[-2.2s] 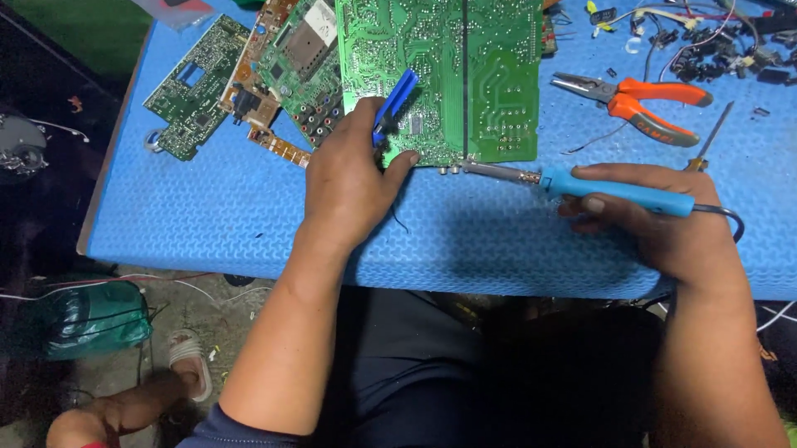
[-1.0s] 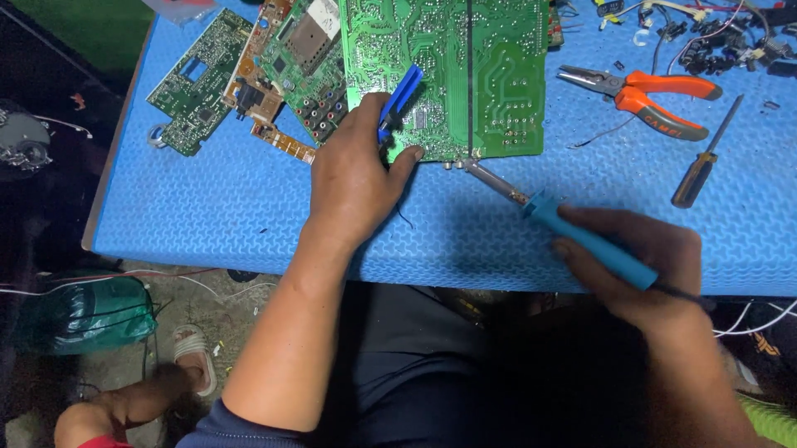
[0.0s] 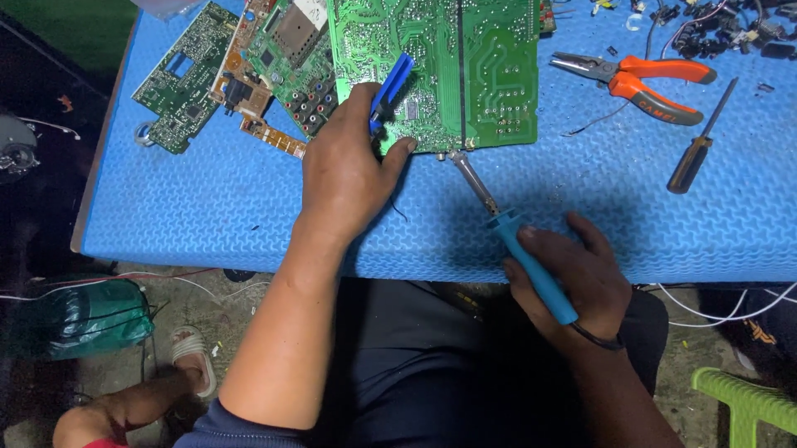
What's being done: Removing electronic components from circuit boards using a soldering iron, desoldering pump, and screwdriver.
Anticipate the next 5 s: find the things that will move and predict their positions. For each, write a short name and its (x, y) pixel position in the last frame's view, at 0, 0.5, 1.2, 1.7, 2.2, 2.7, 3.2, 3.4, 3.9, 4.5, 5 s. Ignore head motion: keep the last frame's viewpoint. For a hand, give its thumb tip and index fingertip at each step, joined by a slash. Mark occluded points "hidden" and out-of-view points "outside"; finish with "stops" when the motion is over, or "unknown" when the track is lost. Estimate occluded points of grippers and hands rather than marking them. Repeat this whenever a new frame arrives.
light blue soldering iron: (514, 239) (518, 236) (548, 214) (548, 215) (547, 214) (548, 214) (547, 215) (547, 214) (567, 203) (553, 208) (548, 214)
blue and silver desoldering pump: (377, 109) (376, 110) (336, 83) (375, 56) (390, 71) (425, 77) (480, 112) (480, 107) (322, 55) (331, 124) (331, 124)
left hand: (409, 143)/(382, 94) (409, 143)/(379, 94) (362, 73)/(368, 35) (354, 9)/(396, 25) (418, 50)/(420, 38) (459, 71)/(463, 55) (517, 116)/(512, 89) (514, 110)/(505, 103) (368, 50)/(354, 40) (376, 137)/(346, 89) (377, 137)/(345, 93)
right hand: (507, 265)/(527, 239) (520, 266)/(534, 234) (552, 244)/(558, 209) (552, 245)/(559, 208) (550, 246)/(558, 209) (551, 246)/(558, 209) (550, 245)/(556, 209) (549, 246)/(555, 209) (575, 232)/(582, 199) (563, 233)/(569, 203) (556, 236)/(562, 205)

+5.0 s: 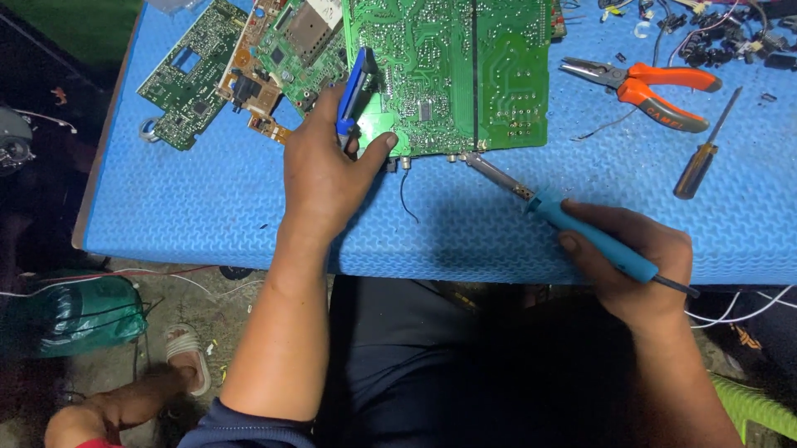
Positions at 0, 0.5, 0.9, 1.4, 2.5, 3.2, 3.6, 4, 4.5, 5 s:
light blue soldering iron: (559, 215) (558, 216) (560, 215) (560, 213) (556, 214) (558, 213) (570, 207) (556, 204) (551, 203) (543, 218)
blue and silver desoldering pump: (346, 122) (346, 122) (335, 106) (303, 96) (407, 75) (422, 78) (319, 102) (332, 123) stops
left hand: (391, 136)/(360, 91) (391, 136)/(359, 87) (375, 118)/(358, 77) (222, 28)/(312, 124) (429, 64)/(425, 40) (442, 66)/(442, 57) (369, 113)/(344, 90) (378, 139)/(356, 105) stops
right hand: (566, 238)/(573, 207) (564, 240)/(568, 208) (564, 239)/(568, 207) (566, 239)/(570, 205) (563, 240)/(568, 206) (566, 237)/(572, 204) (588, 226)/(591, 200) (571, 226)/(574, 198) (564, 227)/(566, 193) (547, 244)/(555, 210)

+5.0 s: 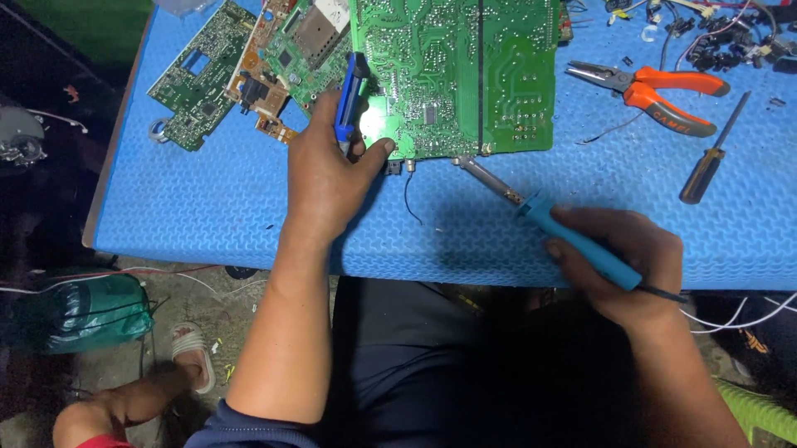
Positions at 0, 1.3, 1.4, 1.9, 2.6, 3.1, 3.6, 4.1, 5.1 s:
left hand: (389, 141)/(364, 108) (392, 142)/(361, 92) (393, 142)/(356, 90) (393, 150)/(356, 113) (388, 148)/(357, 110) (387, 147)/(356, 112) (386, 147)/(359, 110) stops
right hand: (553, 248)/(561, 214) (545, 249)/(557, 222) (547, 251)/(557, 223) (555, 250)/(566, 223) (549, 251)/(560, 224) (547, 251)/(558, 225) (550, 249)/(559, 230) (541, 251)/(555, 230) (539, 253)/(553, 226)

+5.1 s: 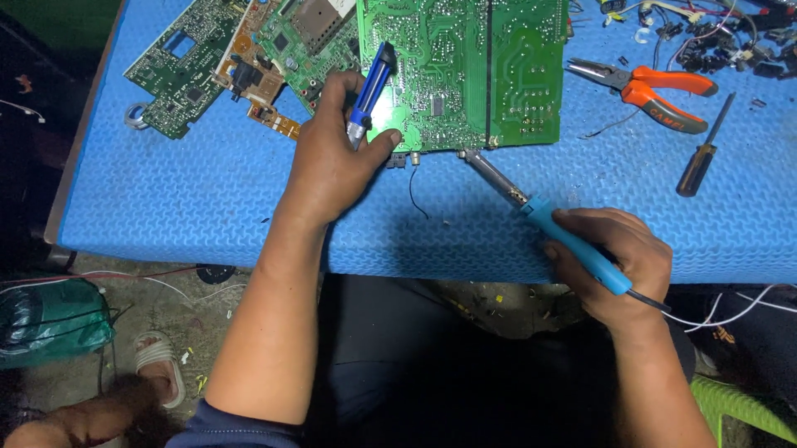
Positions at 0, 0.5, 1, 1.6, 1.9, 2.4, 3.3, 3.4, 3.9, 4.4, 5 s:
light blue soldering iron: (548, 221) (551, 221) (552, 223) (550, 223) (549, 223) (548, 224) (551, 220) (551, 221) (573, 207) stops
blue and silver desoldering pump: (359, 118) (347, 73) (349, 85) (398, 78) (416, 83) (432, 94) (350, 53) (367, 69) (368, 110) stops
left hand: (396, 135)/(367, 94) (312, 39)/(370, 71) (325, 48)/(358, 45) (421, 64)/(418, 41) (440, 72)/(436, 47) (459, 82)/(453, 56) (407, 42)/(390, 24) (416, 74)/(395, 54) (407, 128)/(381, 101) stops
right hand: (546, 247)/(560, 220) (552, 247)/(562, 219) (551, 248)/(562, 219) (551, 250)/(561, 221) (550, 250)/(561, 221) (550, 248)/(558, 220) (552, 247)/(561, 218) (551, 246)/(560, 216) (580, 226)/(594, 203) stops

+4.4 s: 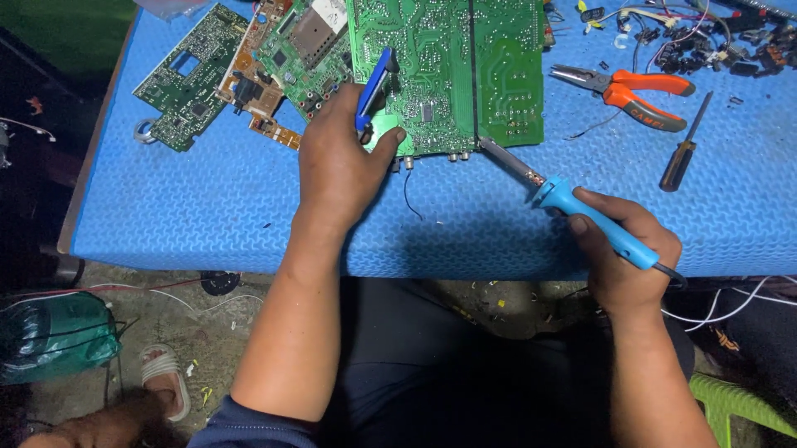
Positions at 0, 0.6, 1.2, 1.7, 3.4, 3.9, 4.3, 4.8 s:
light blue soldering iron: (567, 203) (565, 204) (567, 201) (564, 203) (595, 140) (790, 10) (711, 35) (618, 64)
blue and silver desoldering pump: (362, 121) (363, 121) (364, 122) (364, 122) (368, 123) (376, 129) stops
right hand: (575, 218)/(585, 198) (573, 220)/(582, 198) (576, 219)/(583, 194) (571, 222)/(579, 197) (617, 159)/(598, 129) outside/(749, 43) unknown

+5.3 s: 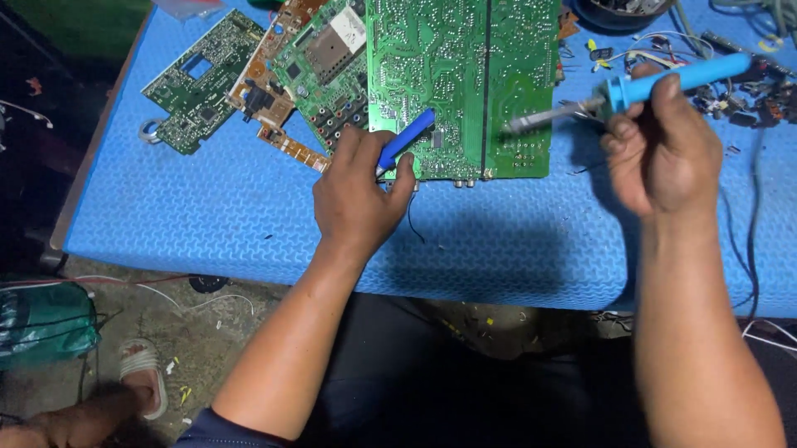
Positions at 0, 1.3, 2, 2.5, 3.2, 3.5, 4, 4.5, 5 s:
light blue soldering iron: (630, 92) (598, 130) (598, 133) (596, 134) stops
blue and silver desoldering pump: (387, 157) (390, 156) (388, 157) (388, 156) (329, 100) (355, 115) (333, 118) (378, 96) (362, 102)
left hand: (408, 158)/(395, 143) (407, 158)/(396, 144) (407, 157)/(396, 144) (407, 157)/(396, 144) (344, 81)/(354, 48) (322, 84)/(377, 115) (306, 80)/(344, 117) (394, 76)/(396, 60) (373, 80)/(376, 65)
right hand: (669, 83)/(638, 72) (616, 113)/(608, 122) (612, 116)/(605, 124) (611, 121)/(605, 127) stops

